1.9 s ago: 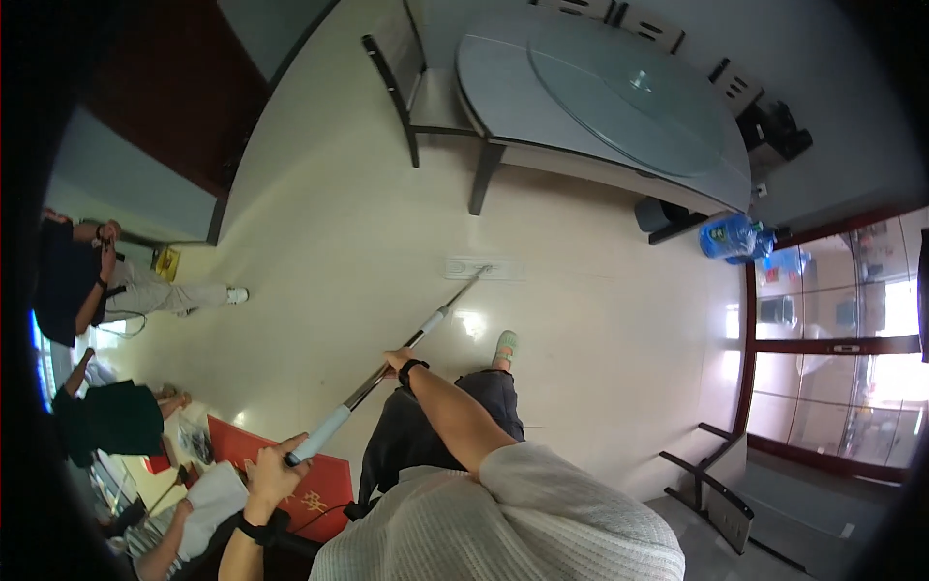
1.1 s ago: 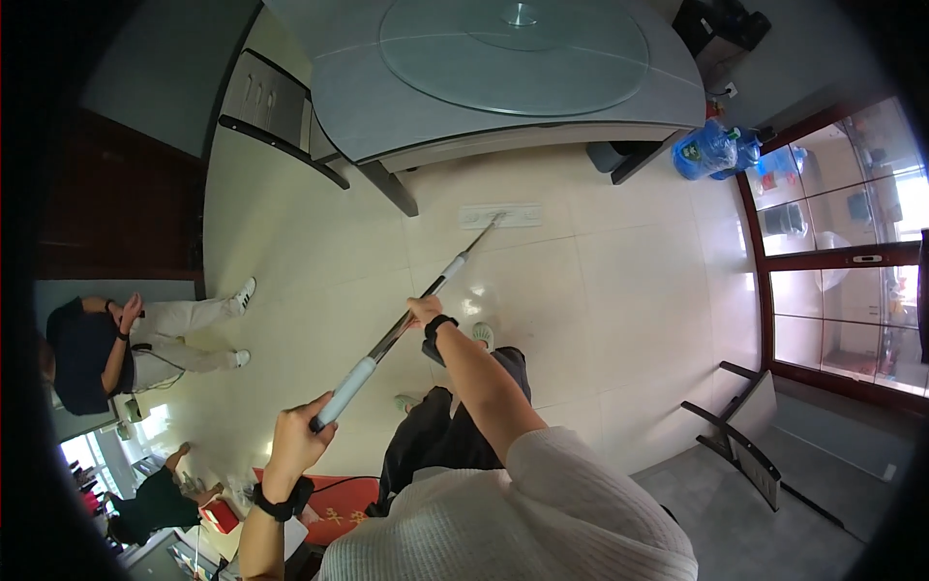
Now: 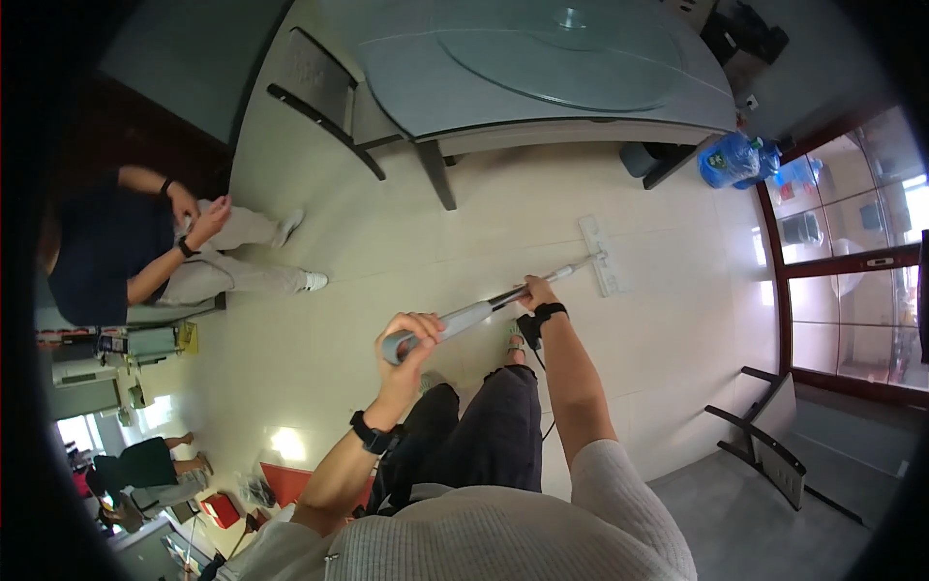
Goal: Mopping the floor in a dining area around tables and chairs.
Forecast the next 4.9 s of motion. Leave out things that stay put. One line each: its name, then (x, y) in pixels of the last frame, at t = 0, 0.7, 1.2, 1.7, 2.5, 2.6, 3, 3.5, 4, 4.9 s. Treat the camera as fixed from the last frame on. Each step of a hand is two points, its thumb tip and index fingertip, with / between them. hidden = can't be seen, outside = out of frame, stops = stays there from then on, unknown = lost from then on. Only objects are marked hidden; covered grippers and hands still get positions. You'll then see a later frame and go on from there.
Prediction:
flat mop with metal pole: (518, 293) (358, 385) (515, 416) (685, 424) (659, 337) (656, 334) (631, 329) (706, 324) (695, 352) (593, 445)
left hand: (434, 342)/(427, 340) (238, 498)/(239, 493) outside/(388, 566) (664, 500)/(666, 499) (633, 415)/(635, 408) (617, 422)/(619, 409) (523, 419)/(537, 380) (676, 404)/(677, 377) (660, 448)/(665, 425) (515, 576)/(522, 553)
right hand: (526, 274)/(523, 281) (345, 367)/(343, 370) (471, 373)/(468, 371) (664, 381)/(662, 381) (569, 337)/(588, 329) (577, 318)/(575, 321) (554, 335)/(548, 340) (654, 332)/(649, 338) (647, 360)/(642, 366) (535, 457)/(534, 460)

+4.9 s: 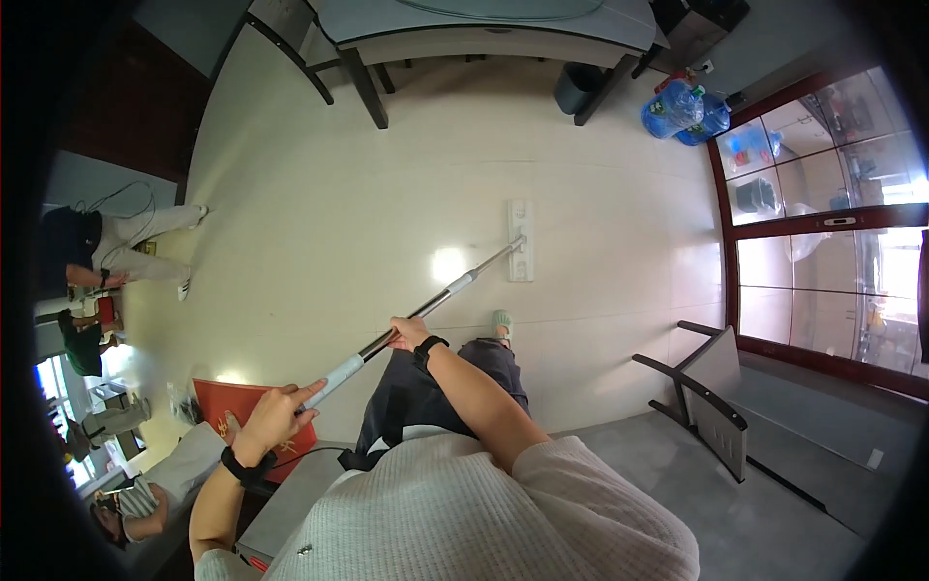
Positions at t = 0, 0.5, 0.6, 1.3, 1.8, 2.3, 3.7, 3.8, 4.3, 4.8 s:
flat mop with metal pole: (438, 299) (560, 273) (571, 271) (499, 357) (546, 330) (603, 293) (434, 385) (441, 374) (462, 336) (444, 363)
left hand: (313, 417)/(321, 383) (491, 367)/(493, 338) (513, 365)/(513, 339) (400, 466)/(404, 440) (462, 425)/(466, 402) (556, 368)/(556, 349) (391, 515)/(388, 495) (401, 503)/(396, 484) (433, 462)/(426, 441) (413, 485)/(409, 463)
right hand: (392, 323)/(392, 328) (517, 290)/(516, 294) (531, 288)/(531, 291) (460, 367)/(459, 371) (510, 339)/(510, 339) (574, 306)/(575, 306) (427, 404)/(429, 407) (434, 392)/(438, 394) (458, 346)/(460, 348) (444, 367)/(445, 369)

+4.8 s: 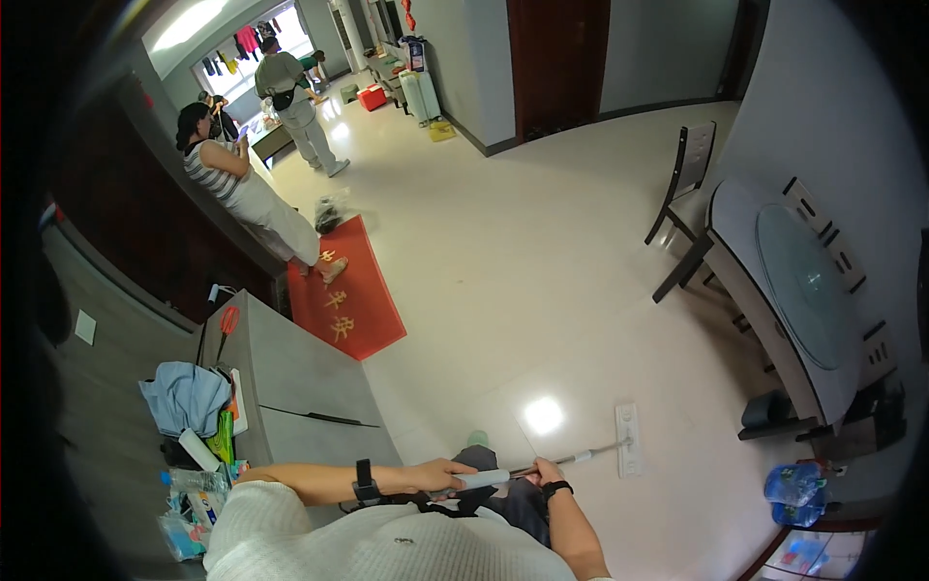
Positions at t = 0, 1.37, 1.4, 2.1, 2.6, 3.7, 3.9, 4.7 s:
flat mop with metal pole: (563, 460) (555, 437) (560, 436) (590, 436) (494, 451) (543, 407) (567, 395) (702, 342)
left hand: (463, 487)/(478, 474) (433, 477)/(445, 462) (440, 477)/(451, 462) (482, 482)/(493, 465) (354, 472)/(370, 462) (409, 440)/(422, 424) (437, 418)/(451, 405) (655, 360)/(656, 355)
right hand: (535, 462)/(532, 463) (506, 446)/(508, 450) (512, 446)/(514, 449) (550, 442)/(549, 445) (457, 446)/(456, 449) (494, 415)/(491, 422) (513, 402)/(508, 410) (663, 355)/(659, 361)

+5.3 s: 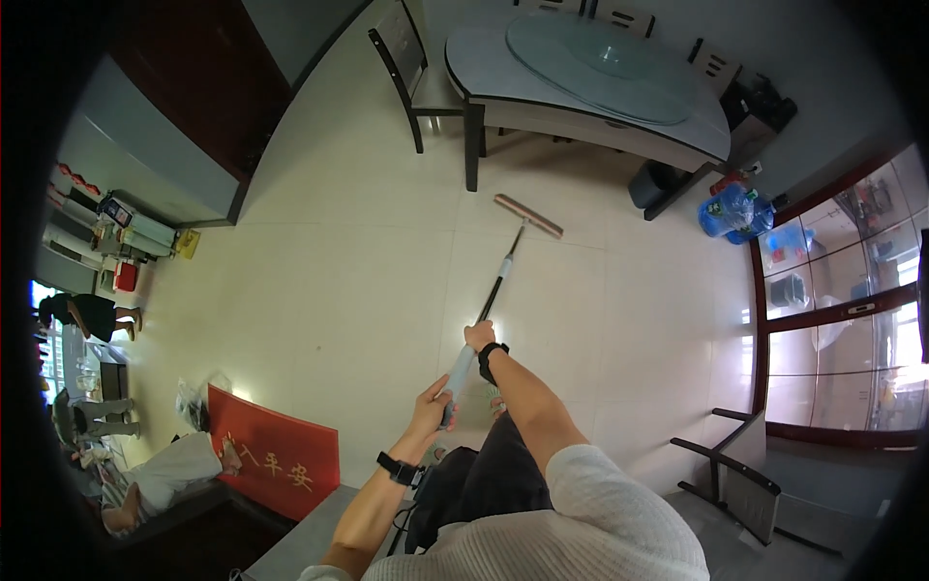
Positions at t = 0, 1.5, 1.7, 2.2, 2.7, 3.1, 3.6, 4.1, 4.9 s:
flat mop with metal pole: (496, 286) (488, 181) (479, 180) (385, 252) (281, 354) (273, 403) (479, 315) (535, 307) (292, 379)
left hand: (449, 395)/(448, 378) (454, 231)/(442, 212) (441, 226)/(433, 218) (300, 323)/(297, 319) (200, 456)/(197, 449) (220, 502)/(212, 494) (404, 396)/(393, 393) (505, 320)/(490, 341) (180, 417)/(191, 447)
right hand: (471, 329)/(483, 328) (476, 209)/(481, 212) (472, 206)/(470, 214) (385, 280)/(386, 289) (295, 374)/(301, 382) (309, 384)/(312, 391) (507, 305)/(512, 304) (548, 305)/(553, 305) (341, 367)/(340, 372)

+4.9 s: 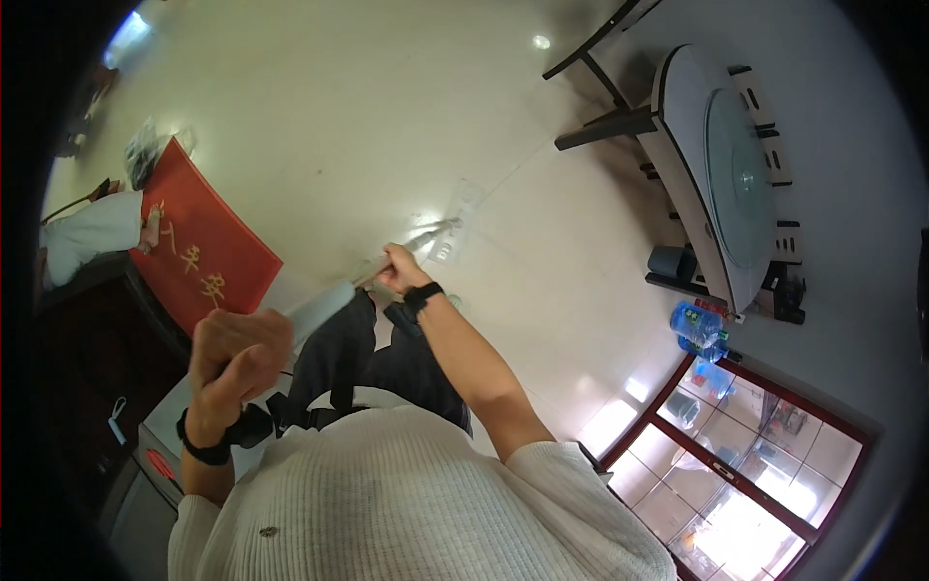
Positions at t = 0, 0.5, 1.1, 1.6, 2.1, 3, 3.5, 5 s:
flat mop with metal pole: (374, 267) (369, 307) (545, 431) (462, 391) (443, 379) (578, 529) (596, 514) (633, 485)
gray dining chair with dark frame: (597, 465) (597, 465) (597, 465) (597, 465) (597, 465) (597, 465) (597, 465) (528, 473)
left hand: (266, 349)/(252, 387) (353, 556)/(325, 544) (546, 500)/(532, 499) (435, 483)/(398, 491) (378, 541)/(327, 520) (609, 519)/(589, 522) (621, 504)/(618, 503) (670, 528)/(662, 530)
right hand: (384, 246)/(378, 249) (359, 258)/(360, 267) (531, 393)/(534, 396) (441, 340)/(436, 337) (403, 326)/(393, 334) outside outside (558, 505)/(551, 505)

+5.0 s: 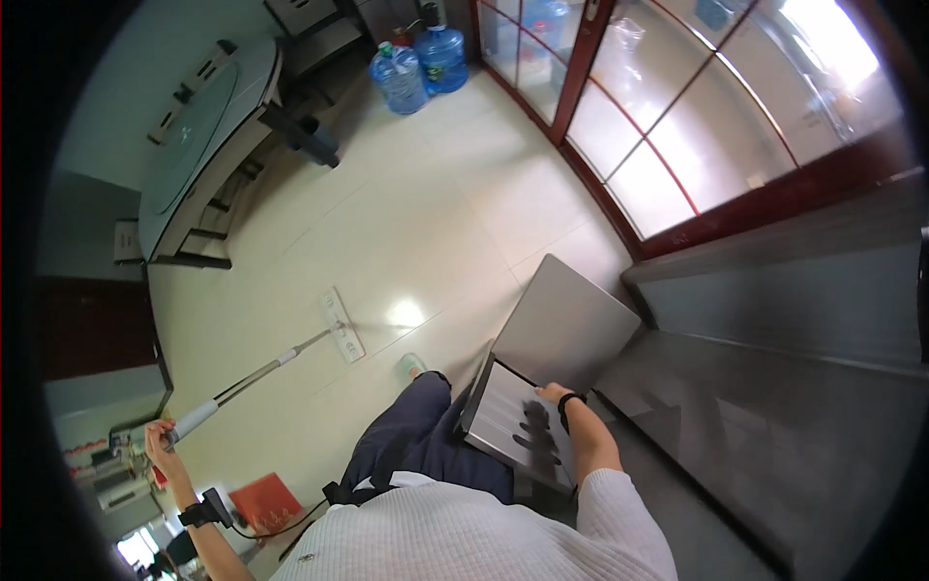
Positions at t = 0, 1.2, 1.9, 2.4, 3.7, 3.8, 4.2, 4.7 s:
flat mop with metal pole: (261, 373) (271, 393) (249, 404) (219, 413) (239, 389) (241, 383) (235, 372) (235, 363)
gray dining chair with dark frame: (544, 370) (540, 369) (542, 300) (450, 243) (288, 234) (287, 227) (289, 222) (276, 209)
left hand: (153, 427)/(161, 435) (180, 488)/(186, 489) (195, 509)/(203, 509) (186, 517)/(192, 515) (183, 528)/(190, 525) (183, 523)/(190, 520) (152, 495)/(159, 492) (144, 477)/(148, 471)
right hand: (535, 392)/(546, 394) (530, 378)/(540, 391) (536, 330)/(540, 332) (449, 285)/(460, 284) (283, 246)/(296, 241) (283, 240)/(295, 236) (285, 234)/(293, 233) (270, 209)/(275, 208)

